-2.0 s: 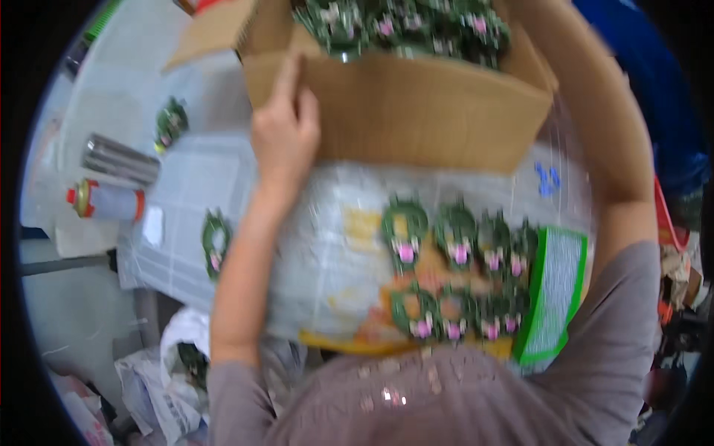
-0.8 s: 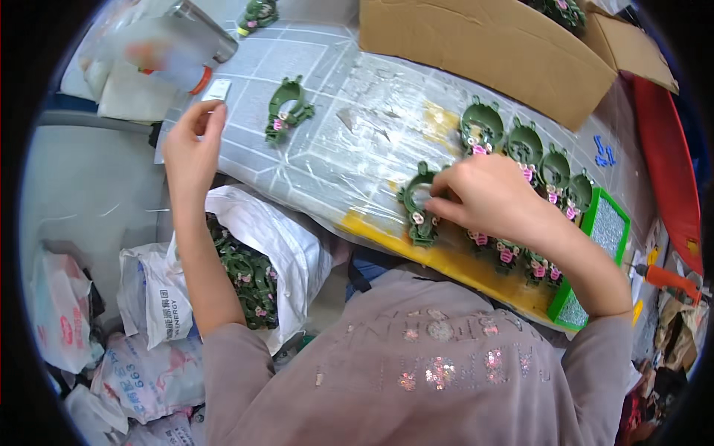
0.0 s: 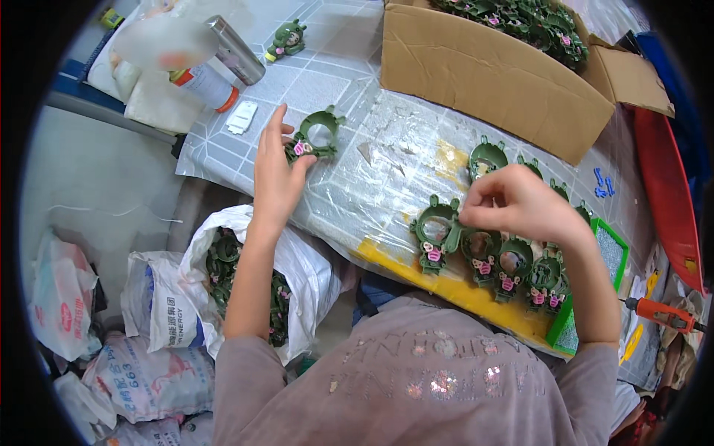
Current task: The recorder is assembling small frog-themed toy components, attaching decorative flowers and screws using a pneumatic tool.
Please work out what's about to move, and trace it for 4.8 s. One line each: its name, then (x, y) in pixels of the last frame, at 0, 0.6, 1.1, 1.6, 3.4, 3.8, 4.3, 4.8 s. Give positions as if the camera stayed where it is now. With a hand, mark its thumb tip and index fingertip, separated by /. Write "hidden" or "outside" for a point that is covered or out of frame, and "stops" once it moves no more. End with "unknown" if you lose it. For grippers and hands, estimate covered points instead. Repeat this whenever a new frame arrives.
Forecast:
green frog shell with attached arm: (316, 135) (287, 121) (276, 130) stops
small green plastic limb piece: (453, 235) (340, 134) (325, 135) stops
green frog shell with pink decoration: hidden hidden hidden hidden (364, 157) (383, 199) (402, 206) (400, 209)
left hand: (312, 158)/(285, 107) (283, 145)/(256, 101) (263, 143)/(234, 113) (280, 144)/(273, 113) (344, 142)/(345, 142) (370, 191)/(370, 187) (383, 202)/(388, 191) (385, 200)/(391, 183)
right hand: (469, 219)/(476, 220) (348, 128)/(358, 129) (397, 13)/(404, 15) (435, 24)/(436, 28) outside outside outside (467, 75)/(458, 68)

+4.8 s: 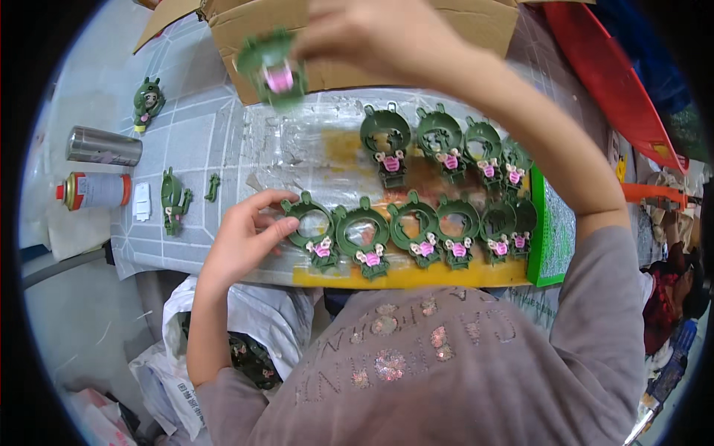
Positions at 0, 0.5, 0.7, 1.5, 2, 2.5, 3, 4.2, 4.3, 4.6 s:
green frog shell with pink decoration: (273, 69) (336, 138) stops
green frog shell with pink decoration: (521, 229) (521, 229) (521, 229) (521, 229) (521, 229) (521, 229) (521, 229) (553, 234) (559, 229) (408, 177)
orange power screwdriver: (653, 194) (653, 194) (653, 194) (653, 205) (647, 278) (649, 292) (645, 288) (661, 253) stops
left hand: (297, 221)/(298, 198) (291, 211)/(285, 178) (287, 192)/(275, 151) (483, 273)/(499, 198) (500, 260)/(516, 233) (506, 258)/(528, 219) (476, 233)/(501, 196) (427, 237)/(435, 209) (414, 233)/(416, 204) (200, 239)/(178, 228)
right hand: (323, 48)/(310, 44) (368, 126)/(352, 123) (420, 113)/(388, 90) (643, 201)/(655, 180) (645, 258)/(646, 249) (646, 278)/(641, 254) (652, 279)/(649, 256) (551, 276)/(565, 215) (556, 276)/(572, 209) (444, 247)/(405, 158)

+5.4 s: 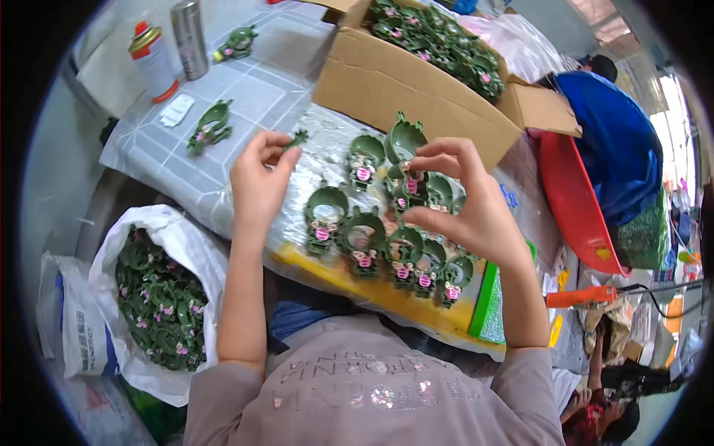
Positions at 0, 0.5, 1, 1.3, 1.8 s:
small green plastic limb piece: (296, 139) (427, 211) (458, 267) (450, 295) (460, 308)
green frog shell with pink decoration: (406, 162) (467, 206) (464, 219) (473, 255) (501, 291)
left hand: (298, 152)/(290, 145) (412, 217)/(418, 209) (451, 272)/(450, 257) (444, 304)/(446, 289) (449, 314)/(455, 304)
right hand: (411, 216)/(424, 155) (466, 262)/(485, 226) (461, 273)/(481, 237) (466, 298)/(488, 261) (486, 321)/(510, 294)

